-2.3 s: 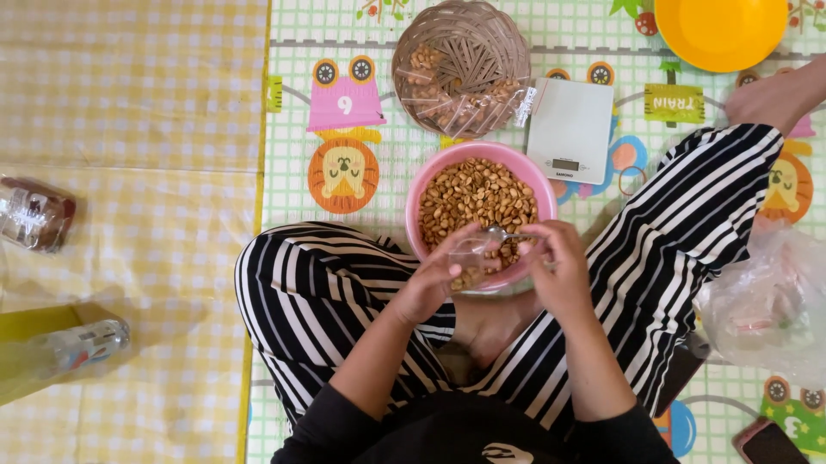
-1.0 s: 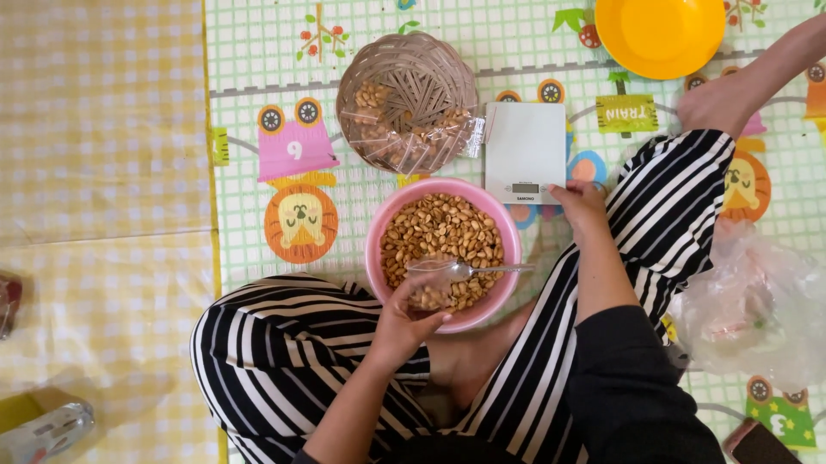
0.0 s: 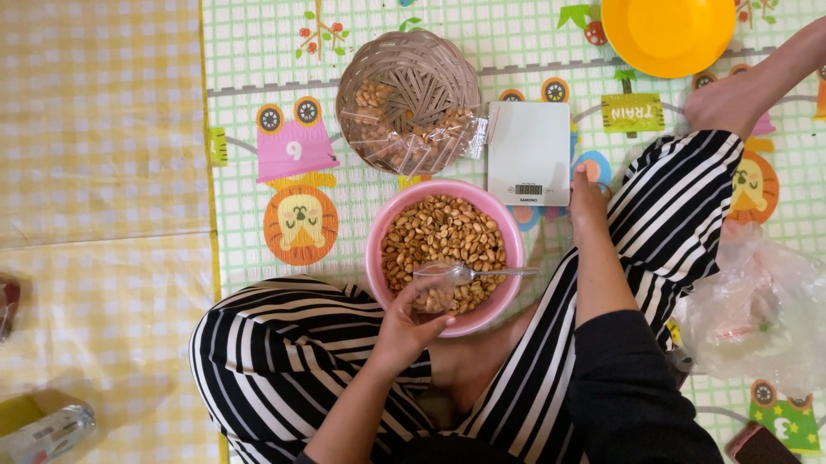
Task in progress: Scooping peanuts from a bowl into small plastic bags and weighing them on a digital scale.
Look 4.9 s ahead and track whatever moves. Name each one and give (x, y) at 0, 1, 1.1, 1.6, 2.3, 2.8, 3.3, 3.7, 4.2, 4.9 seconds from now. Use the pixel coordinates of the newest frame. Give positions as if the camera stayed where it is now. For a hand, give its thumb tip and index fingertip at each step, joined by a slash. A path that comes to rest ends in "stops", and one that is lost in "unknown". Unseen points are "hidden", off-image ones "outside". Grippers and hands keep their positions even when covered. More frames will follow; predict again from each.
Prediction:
small clear plastic bag of peanuts: (435, 290) (437, 291) (437, 291) (434, 288) (436, 274) (434, 278) (434, 285) (435, 290) (440, 287) (533, 148)
left hand: (458, 320)/(443, 276) (456, 319)/(442, 275) (457, 319)/(441, 276) (452, 319)/(438, 275) (441, 301)/(434, 261) (445, 296)/(444, 285) (449, 298)/(439, 285) (442, 296)/(437, 291) (429, 291)/(429, 263) (429, 296)/(429, 269)
right hand: (581, 165)/(571, 186) (587, 166)/(571, 184) (586, 165)/(571, 184) (589, 167)/(572, 184) (459, 269)/(453, 253) (442, 277)/(441, 274) (438, 289)/(436, 267) (436, 288)/(437, 277) (447, 286)/(446, 275) (547, 145)/(551, 136)

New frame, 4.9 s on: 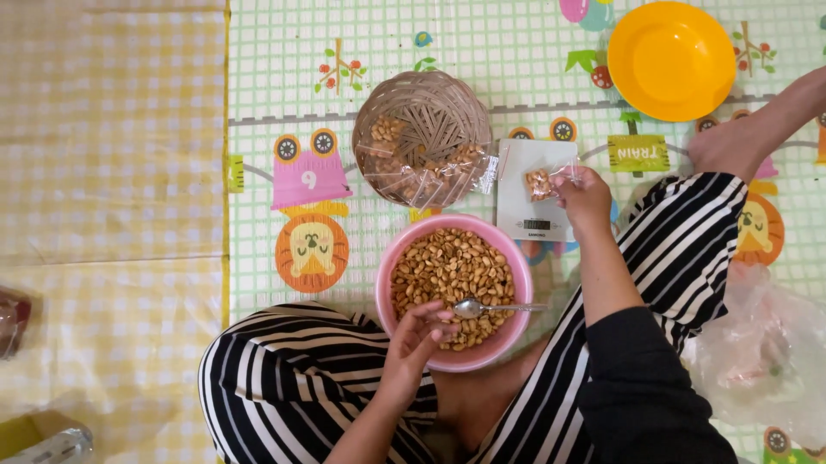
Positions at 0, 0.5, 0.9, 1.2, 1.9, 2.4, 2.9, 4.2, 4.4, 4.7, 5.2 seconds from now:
small clear plastic bag of peanuts: (545, 183) (544, 180) (544, 180) (544, 180) (544, 180) (544, 180) (549, 177) (451, 317) stops
left hand: (442, 332)/(442, 304) (449, 342)/(459, 323) (482, 437)/(488, 428) (480, 433)/(482, 404) (483, 427)/(484, 394) (482, 425)/(484, 400) (482, 426)/(492, 397) (456, 345)/(449, 324) (449, 339)/(444, 331) (449, 340)/(447, 332) (439, 333)/(442, 324)
right hand: (559, 180)/(563, 172) (601, 186)/(610, 175) (676, 219)/(695, 206) (669, 219)/(691, 206) (638, 211)/(645, 196) (580, 185)/(589, 189) (583, 184)/(588, 183) (454, 332)/(453, 320) (461, 323)/(455, 313) (461, 323)/(458, 314) (488, 301)/(488, 282)

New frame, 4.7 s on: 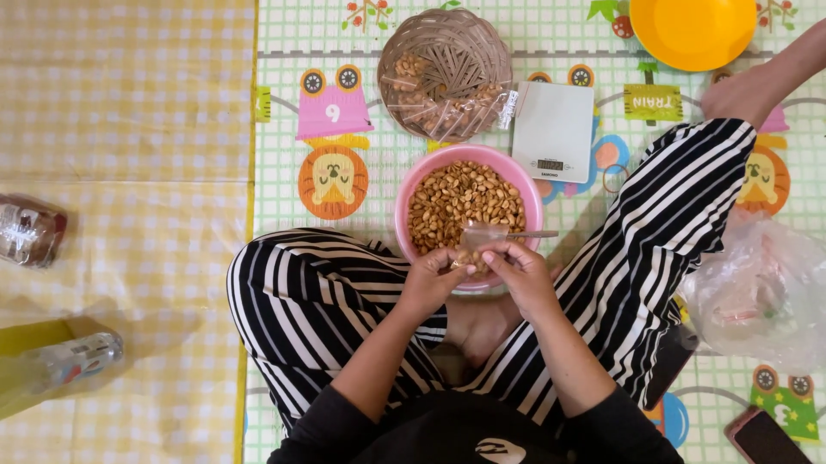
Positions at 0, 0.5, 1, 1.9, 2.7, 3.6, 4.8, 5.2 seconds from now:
small clear plastic bag of peanuts: (478, 250) (475, 248) (464, 246) (464, 256) (467, 255) (468, 258) (475, 261) (534, 231)
left hand: (473, 268)/(471, 262) (463, 262)/(466, 255) (467, 268)/(461, 246) (472, 280)/(463, 261) (474, 280)/(469, 256) (472, 276)/(472, 257) (479, 287)/(462, 231) (478, 291)/(465, 237)
right hand: (485, 254)/(482, 247) (512, 233)/(512, 217) (593, 179)/(598, 176) (568, 174)/(588, 183) (564, 178)/(587, 184) (604, 170)/(591, 185) (474, 264)/(472, 252) (543, 215)/(540, 209)

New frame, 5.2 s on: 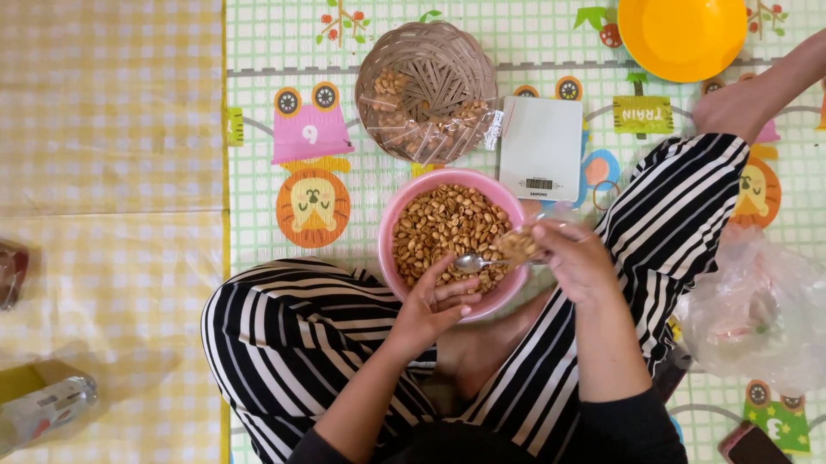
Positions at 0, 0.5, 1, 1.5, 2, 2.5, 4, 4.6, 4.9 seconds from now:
small clear plastic bag of peanuts: (524, 244) (463, 304) (460, 284) (460, 282) (462, 281) (463, 279) (564, 150) (549, 143) (549, 144)
left hand: (467, 309)/(453, 252) (484, 329)/(480, 282) (474, 307)/(472, 275) (471, 299)/(471, 269) (471, 299)/(472, 270) (471, 301)/(471, 271) (464, 304)/(471, 275) stops
right hand: (533, 227)/(530, 221) (464, 304)/(462, 291) (584, 174)/(599, 170) (561, 181)/(600, 173) (588, 161)/(592, 175) (599, 162)/(589, 174) (579, 139)/(580, 137) (562, 138)/(566, 132) (567, 141)/(578, 133)

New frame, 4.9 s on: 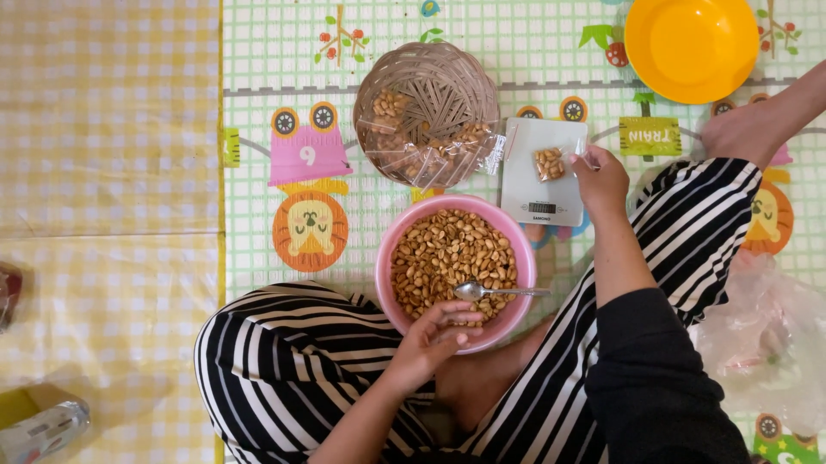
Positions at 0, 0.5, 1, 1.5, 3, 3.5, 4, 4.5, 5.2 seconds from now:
small clear plastic bag of peanuts: (555, 162) (556, 162) (556, 162) (556, 162) (596, 189) (456, 323) (455, 341) (445, 330) (412, 285)
metal spoon: (496, 291) (496, 291) (496, 291) (496, 291) (496, 291) (496, 291) (496, 291) (496, 291) (499, 266)
left hand: (464, 338)/(472, 307) (473, 347)/(485, 331) (477, 417)/(484, 394) (479, 418)/(482, 392) (493, 401)/(506, 370) (471, 369)/(447, 301) (472, 366)/(453, 323) (454, 359)/(437, 300) (409, 304)/(408, 262)
right hand: (574, 160)/(586, 152) (687, 156)/(689, 160) (695, 196)/(694, 190) (679, 195)/(677, 188) (596, 198)/(609, 177) (470, 352)/(476, 323) (470, 374)/(476, 354) (471, 365)/(475, 337) (530, 261)/(526, 253)

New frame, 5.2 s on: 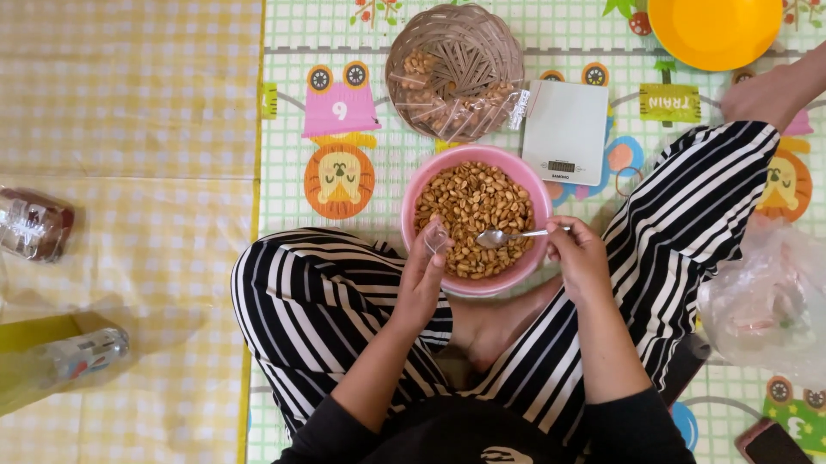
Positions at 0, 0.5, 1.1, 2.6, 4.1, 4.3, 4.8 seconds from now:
small clear plastic bag of peanuts: (436, 244) (441, 250) (442, 251) (445, 255) stops
metal spoon: (519, 235) (523, 225) (523, 220) (550, 225) (499, 244) (543, 223) (536, 218)
left hand: (436, 253)/(435, 217) (450, 261)/(444, 224) (453, 262)/(444, 224) (454, 264)/(450, 229) (463, 269)/(453, 226) stops
right hand: (550, 227)/(546, 220) (541, 225)/(536, 224) (561, 217)/(547, 214) (585, 217)/(569, 220) (553, 250)/(533, 248) (606, 220)/(584, 220) (574, 219)/(556, 219)

